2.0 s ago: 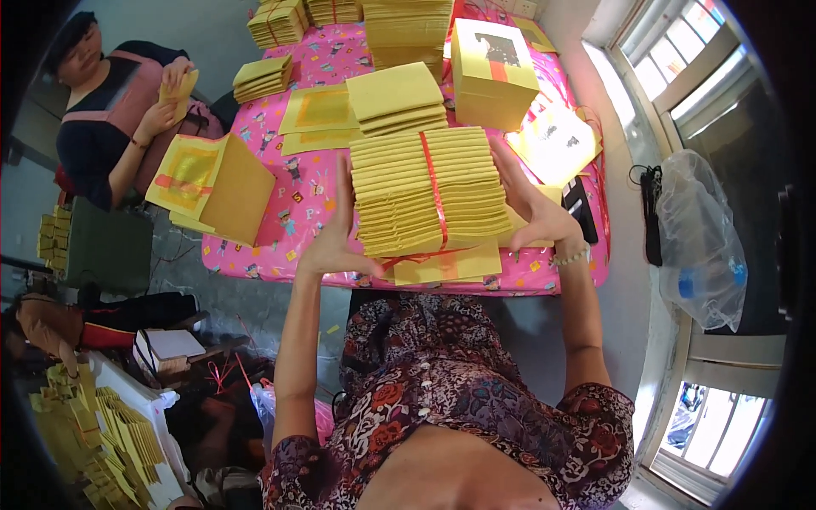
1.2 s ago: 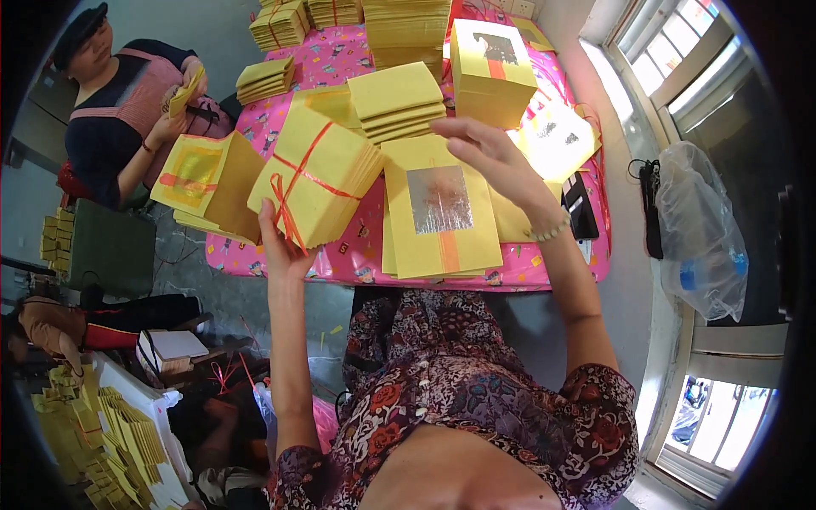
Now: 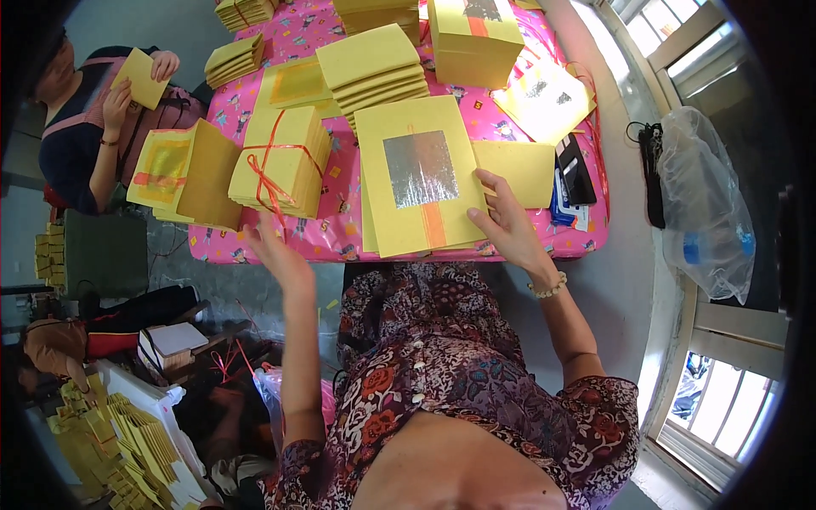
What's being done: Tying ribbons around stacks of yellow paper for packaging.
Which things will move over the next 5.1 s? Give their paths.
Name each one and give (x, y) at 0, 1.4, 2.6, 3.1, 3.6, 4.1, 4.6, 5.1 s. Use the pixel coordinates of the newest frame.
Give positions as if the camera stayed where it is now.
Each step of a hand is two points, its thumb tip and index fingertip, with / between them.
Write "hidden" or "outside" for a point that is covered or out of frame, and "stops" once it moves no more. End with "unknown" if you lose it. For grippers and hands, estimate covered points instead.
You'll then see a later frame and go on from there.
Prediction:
packet of yellow paper sheets: hidden hidden (413, 172) (413, 172) (415, 134) stops
left hand: (277, 216)/(249, 214) (404, 259)/(405, 239) (400, 235)/(392, 233) (383, 204)/(371, 172) (430, 196)/(427, 137) (429, 190)/(426, 135) (430, 195)/(426, 138) (431, 197)/(425, 141)
right hand: (470, 211)/(475, 175) (452, 256)/(442, 228) (444, 239)/(449, 229) (450, 175)/(452, 169) (433, 108)/(436, 102) (415, 111)/(413, 103) (416, 111)/(413, 105) (421, 109)/(422, 94)

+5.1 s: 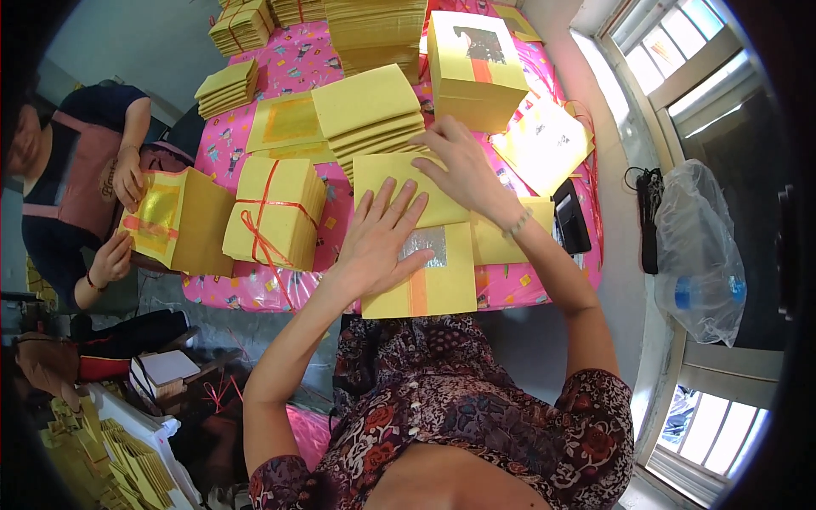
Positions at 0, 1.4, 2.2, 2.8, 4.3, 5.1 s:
packet of yellow paper sheets: (411, 190) (411, 192) (474, 182) (502, 224) (504, 224) (497, 232)
left hand: (427, 253)/(422, 195) (407, 233)/(407, 188) (425, 229)/(456, 202) (407, 264)/(406, 221) (502, 301)/(496, 255) (497, 304)/(500, 259)
right hand: (419, 162)/(420, 145) (427, 228)/(426, 205) (502, 188)/(496, 166) (534, 227)/(539, 208) (536, 225)/(541, 207) (525, 227)/(540, 202)

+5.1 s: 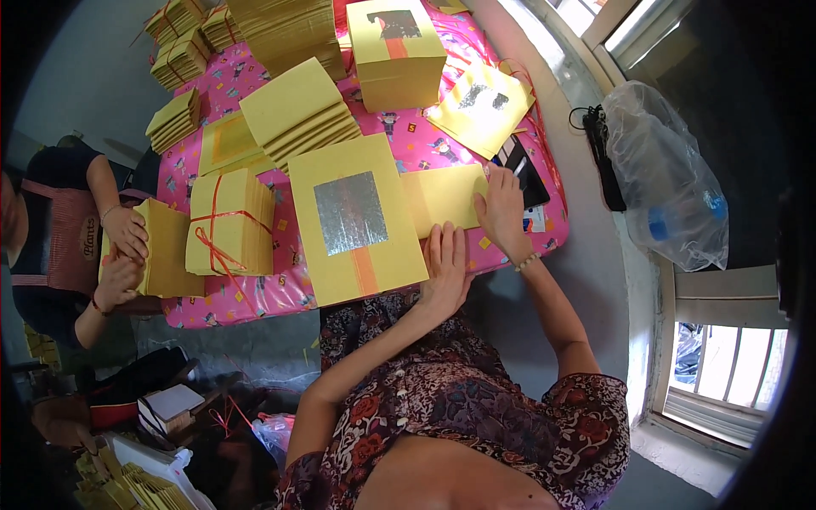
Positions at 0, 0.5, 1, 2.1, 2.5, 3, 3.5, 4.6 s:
packet of yellow paper sheets: hidden hidden hidden hidden hidden (354, 215) (354, 214) (349, 173)
left hand: (468, 275)/(459, 228) (488, 278)/(469, 241) (439, 225)/(457, 233) (445, 302)/(451, 295) (360, 300)/(350, 274) (355, 289)/(348, 283) (353, 286)/(347, 281) (374, 238)/(364, 186)
right hand: (479, 192)/(489, 164) (425, 192)/(424, 170) (423, 196)/(420, 175) (425, 188)/(423, 169) (405, 288)/(398, 262) (402, 275)/(403, 268) (400, 274)/(402, 268) (363, 142)/(369, 139)

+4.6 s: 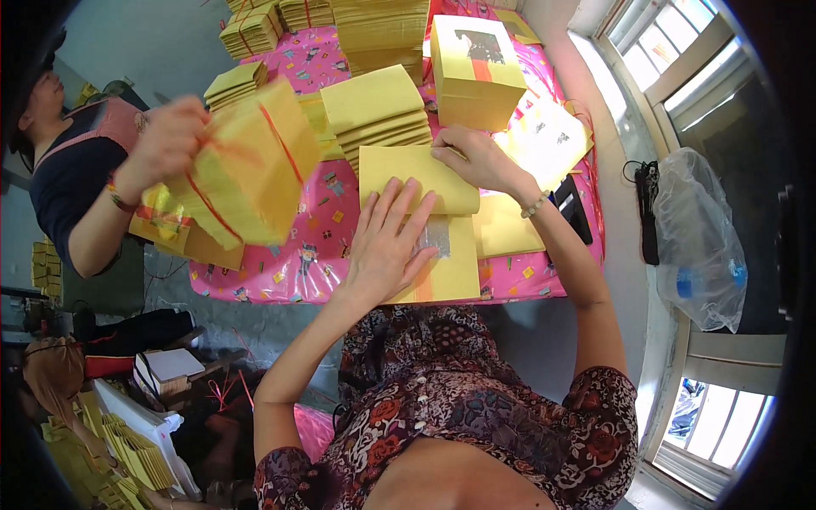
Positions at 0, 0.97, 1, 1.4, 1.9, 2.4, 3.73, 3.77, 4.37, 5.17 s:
packet of yellow paper sheets: (418, 181) (417, 181) (417, 181) (416, 183) (415, 181) (416, 181) (479, 154) (490, 155) (501, 214) (509, 218)
right hand: (436, 154)/(440, 152) (418, 151)/(417, 148) (418, 151)/(416, 148) (423, 149)/(424, 140) (434, 216)/(446, 209) (433, 215)/(446, 208) (520, 170)/(518, 152) (532, 174)/(530, 157) (536, 224)/(534, 210) (494, 264)/(494, 238)

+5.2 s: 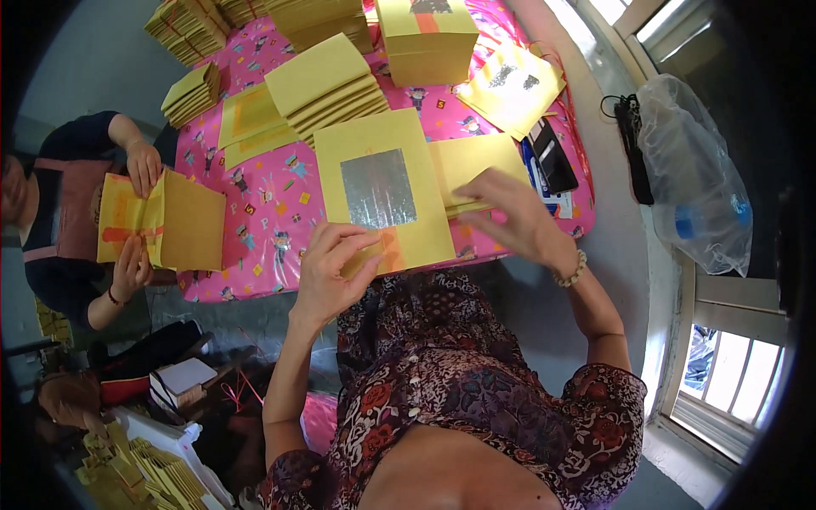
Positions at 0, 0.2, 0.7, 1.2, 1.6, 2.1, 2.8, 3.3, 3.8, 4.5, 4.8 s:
packet of yellow paper sheets: hidden hidden (377, 194) (377, 194) (375, 195) (376, 193) (372, 151) stops
left hand: (374, 256)/(374, 235) (383, 276)/(370, 252) (381, 266)/(370, 262) (380, 262)/(368, 262) (379, 260)/(368, 261) (380, 260)/(368, 259) (391, 226)/(384, 184) (402, 204)/(385, 150) (406, 206)/(384, 153) (404, 210)/(383, 157) (403, 212)/(380, 156)
right hand: (468, 221)/(464, 194) (430, 272)/(422, 242) (425, 259)/(429, 248) (422, 254)/(427, 246) (421, 254)/(427, 246) (424, 255)/(425, 242) (396, 130)/(399, 122) (377, 117)/(374, 107) (370, 120)/(369, 114) (396, 166)/(402, 156) (403, 181)/(412, 172)

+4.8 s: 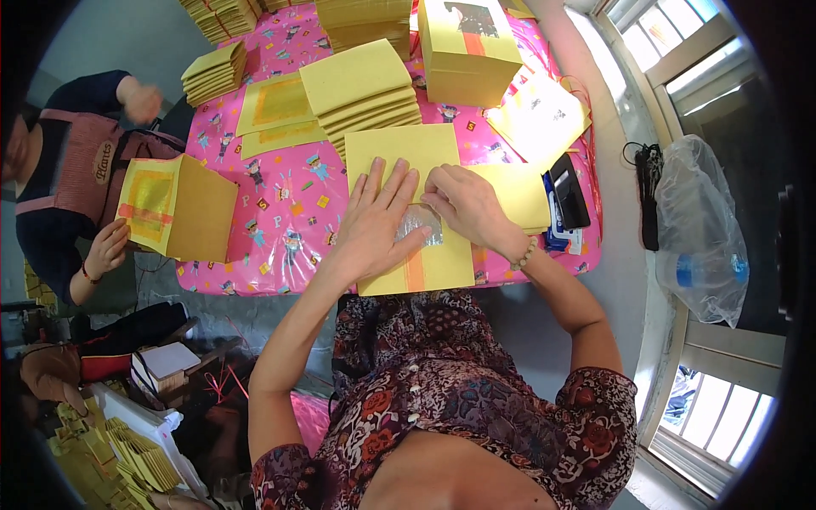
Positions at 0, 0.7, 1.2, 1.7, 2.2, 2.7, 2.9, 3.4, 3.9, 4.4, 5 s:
packet of yellow paper sheets: (403, 163) (402, 161) (402, 151) (462, 139) (499, 190) (498, 193) (505, 194) stops
packet of yellow paper sheets: hidden hidden hidden hidden hidden hidden hidden hidden (406, 210) (406, 209) (410, 184)
right hand: (427, 200)/(437, 192) (423, 201)/(425, 182) (431, 175)/(439, 144) (511, 158)/(508, 138) (536, 202)/(537, 184) (537, 202)/(546, 180) (510, 219)/(515, 199) (442, 288)/(445, 268) (442, 279)/(448, 270) (442, 277)/(447, 268) (442, 190)/(446, 183)

